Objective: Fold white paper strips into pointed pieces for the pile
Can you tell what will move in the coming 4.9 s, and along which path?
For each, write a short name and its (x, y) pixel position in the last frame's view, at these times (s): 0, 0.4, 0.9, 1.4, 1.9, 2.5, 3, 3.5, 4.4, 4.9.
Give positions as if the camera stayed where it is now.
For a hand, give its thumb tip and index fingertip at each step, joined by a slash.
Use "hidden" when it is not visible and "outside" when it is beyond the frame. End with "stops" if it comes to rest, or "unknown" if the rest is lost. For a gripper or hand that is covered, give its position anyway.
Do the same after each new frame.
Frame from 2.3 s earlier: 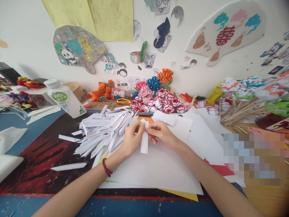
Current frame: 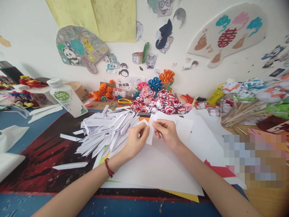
white paper strip: (151, 130) (154, 126) (156, 125) (148, 140) (147, 144) (147, 144) (145, 145) (145, 143) (161, 125) (157, 128)
left hand: (149, 127)/(147, 136) (151, 129)/(148, 137) (151, 128)/(148, 137) (149, 126)/(148, 132) (148, 128)/(147, 134) (148, 128)/(147, 132) (148, 129)/(148, 134) (148, 127)/(147, 133) (149, 134)/(149, 137) (157, 134)/(155, 132)
right hand: (154, 122)/(156, 132) (158, 118)/(160, 127) (158, 118)/(162, 127) (150, 133)/(153, 138) (150, 138)/(153, 142) (149, 138)/(154, 143) (149, 134)/(152, 140) (150, 130)/(152, 137) (168, 115)/(168, 118) (160, 122)/(164, 128)

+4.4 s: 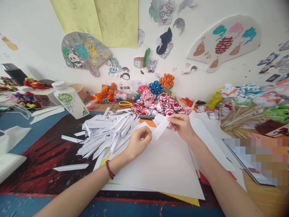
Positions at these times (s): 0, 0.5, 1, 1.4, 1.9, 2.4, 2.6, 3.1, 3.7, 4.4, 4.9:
white paper strip: (161, 128) (158, 131) (155, 128) (154, 132) (154, 138) (153, 138) (155, 138) (158, 133) (158, 133) stops
left hand: (150, 136)/(150, 139) (157, 137)/(155, 134) (157, 134)/(156, 132) (153, 131)/(154, 137) (148, 129)/(147, 132) (145, 130)/(147, 129) (147, 132)/(152, 129) (151, 127)/(148, 127) (152, 128)/(149, 129) (153, 130)/(148, 132) (152, 129)/(151, 133)
right hand: (168, 118)/(169, 121) (160, 125)/(164, 131) (155, 125)/(154, 125) (156, 126)/(155, 130) (153, 132)/(148, 132) (150, 134)/(146, 131) (150, 132)/(149, 134) (154, 128)/(158, 135) (155, 131)/(155, 133) (156, 131)/(165, 137) (157, 131)/(161, 136)

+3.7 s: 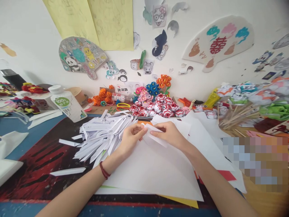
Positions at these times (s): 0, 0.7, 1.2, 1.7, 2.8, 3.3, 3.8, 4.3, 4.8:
left hand: (149, 129)/(146, 130) (150, 132)/(145, 134) (149, 130)/(148, 134) stops
right hand: (152, 132)/(152, 134) (152, 132)/(161, 138) (154, 132)/(158, 137) (154, 133)/(163, 137) (152, 133)/(155, 137) (155, 133)/(161, 138) stops

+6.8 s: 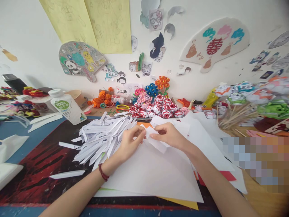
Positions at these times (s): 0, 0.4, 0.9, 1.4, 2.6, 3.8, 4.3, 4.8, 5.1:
white paper strip: (156, 139) (154, 147) (154, 147) (163, 135) (157, 128) (153, 126) (152, 123) (149, 123) (149, 124)
left hand: (146, 132)/(146, 135) (146, 132)/(146, 139) (145, 131)/(144, 139) (147, 133)/(146, 141) (146, 131)/(144, 133) (147, 133)/(147, 137) (142, 135)/(146, 128) (144, 136)/(148, 136) (145, 131)/(143, 128)
right hand: (152, 134)/(163, 139) (148, 137)/(154, 143) (146, 136)/(146, 139) (155, 127)/(157, 131) (148, 133)/(148, 136) (152, 136)/(154, 137) (152, 132)/(154, 135) (152, 132)/(155, 138) (149, 135)/(153, 139)

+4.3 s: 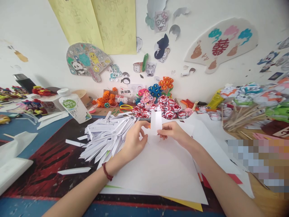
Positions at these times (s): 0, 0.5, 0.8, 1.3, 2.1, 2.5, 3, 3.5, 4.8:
left hand: (147, 135)/(151, 128) (149, 136)/(152, 136) (150, 131)/(148, 127) (149, 133)/(147, 132) (152, 135)/(152, 137) (152, 135)/(152, 138) (151, 135)/(152, 138) (149, 132)/(149, 133) (154, 134)/(149, 137)
right hand: (157, 132)/(158, 135) (157, 132)/(159, 138) (154, 134)/(157, 139) (153, 132)/(156, 139) (153, 131)/(158, 141) (153, 133)/(157, 141) (153, 134)/(156, 142) stops

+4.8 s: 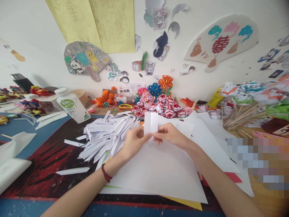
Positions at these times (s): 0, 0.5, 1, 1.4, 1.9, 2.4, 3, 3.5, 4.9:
right hand: (153, 135)/(154, 140) (153, 135)/(156, 141) (152, 140)/(151, 141) (150, 139)/(149, 139) (154, 133)/(153, 141) (155, 131)/(156, 128) (153, 134)/(152, 134) (153, 135)/(153, 136) (155, 135)/(154, 136)

